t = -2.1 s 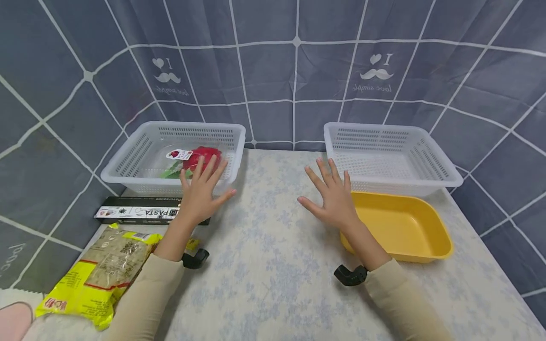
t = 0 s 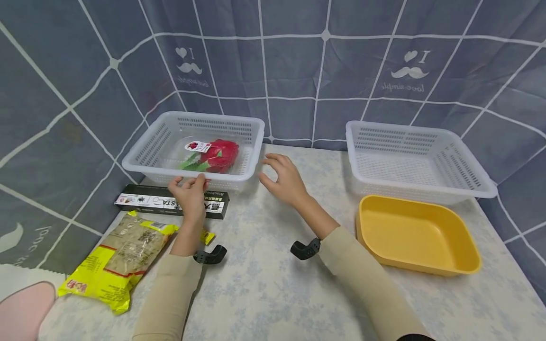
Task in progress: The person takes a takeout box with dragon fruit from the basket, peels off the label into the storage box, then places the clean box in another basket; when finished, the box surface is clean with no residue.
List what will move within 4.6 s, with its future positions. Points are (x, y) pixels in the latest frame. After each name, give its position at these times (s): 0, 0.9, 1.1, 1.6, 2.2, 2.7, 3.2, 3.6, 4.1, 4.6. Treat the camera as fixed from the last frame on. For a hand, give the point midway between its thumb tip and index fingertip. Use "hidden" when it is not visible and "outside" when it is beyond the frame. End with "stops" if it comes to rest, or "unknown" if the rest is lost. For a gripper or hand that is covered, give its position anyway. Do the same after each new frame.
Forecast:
clear plastic takeout box with dragon fruit: (202, 154) (202, 154) (202, 154) (202, 152) (201, 152) (198, 150) (197, 148) (195, 143) (194, 128) (208, 128)
white and red fruit label sticker: (198, 146) (198, 146) (198, 146) (198, 146) (198, 143) (193, 142) (194, 138) (191, 133) (189, 115) (203, 116)
right hand: (257, 168) (233, 141) (230, 138) (232, 143) (222, 151) (223, 149) (225, 149) (225, 144) (228, 126) (246, 127)

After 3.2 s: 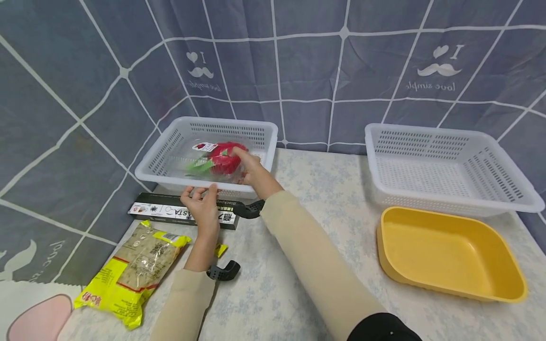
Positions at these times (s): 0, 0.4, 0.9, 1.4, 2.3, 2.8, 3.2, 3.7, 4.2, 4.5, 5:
clear plastic takeout box with dragon fruit: (208, 157) (205, 153) (203, 139) (217, 140) (252, 154) (271, 176) (279, 194) (294, 225) (303, 244) stops
white and red fruit label sticker: (205, 147) (201, 143) (198, 126) (212, 127) (249, 141) (265, 163) (274, 184) (289, 214) (299, 236) (301, 243) (302, 238)
right hand: (237, 156) (237, 151) (239, 134) (258, 135) (302, 152) (323, 174) (336, 195) (351, 225) (359, 248) (357, 253) (355, 250)

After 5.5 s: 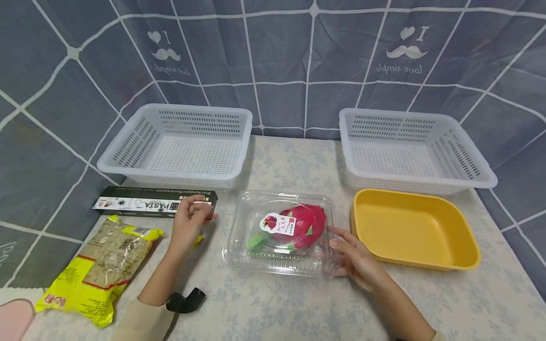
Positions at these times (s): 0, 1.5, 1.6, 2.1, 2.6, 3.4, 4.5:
left hand: (202, 201) (233, 231) (233, 231) (235, 241) stops
right hand: (327, 235) (336, 231) (329, 230) (300, 226) (292, 224) stops

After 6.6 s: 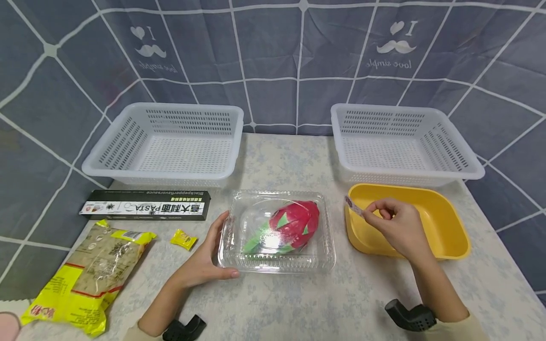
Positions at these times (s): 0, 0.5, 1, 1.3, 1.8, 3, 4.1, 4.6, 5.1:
white and red fruit label sticker: (355, 207) (376, 213) (382, 222) stops
left hand: (230, 240) (230, 240) (230, 240) (230, 241) (230, 240) (227, 236) (227, 225) stops
right hand: (364, 215) (385, 221) (390, 223) (396, 219) (399, 223) (400, 219) (403, 211) (408, 204) (411, 201)

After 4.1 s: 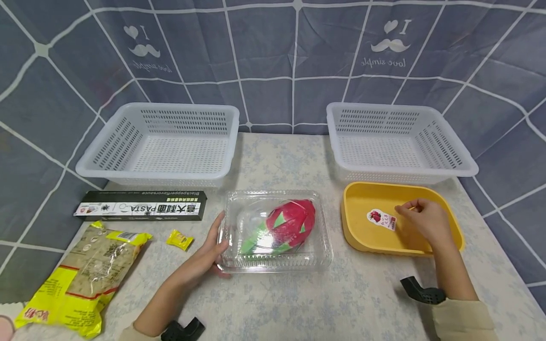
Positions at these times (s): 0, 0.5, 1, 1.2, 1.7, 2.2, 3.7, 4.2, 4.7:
clear plastic takeout box with dragon fruit: (275, 230) (275, 231) (276, 231) (276, 230) (287, 222) (303, 198) (356, 141) (368, 133) (377, 132)
left hand: (223, 225) (224, 227) (225, 226) (226, 226) (233, 215) (246, 192) (302, 136) (316, 127) (329, 122)
right hand: (398, 209) (403, 202) (406, 199) (407, 199) (410, 199) (409, 197) (420, 174) (419, 171) (419, 168)

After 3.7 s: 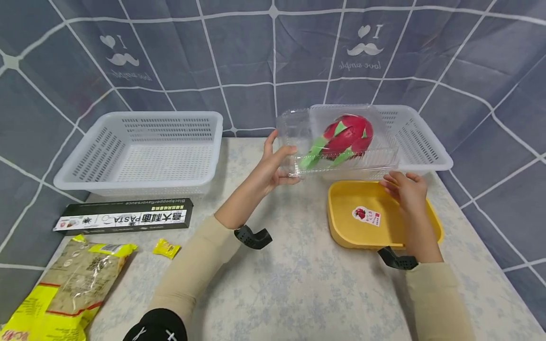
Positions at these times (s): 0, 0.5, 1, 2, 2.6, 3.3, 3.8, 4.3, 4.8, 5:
clear plastic takeout box with dragon fruit: (336, 141) (347, 133) (356, 131) (372, 135) (369, 140) (370, 148) stops
left hand: (284, 138) (298, 130) (310, 124) (338, 119) (341, 128) (340, 138) (337, 146) (340, 139) (340, 131) (337, 132)

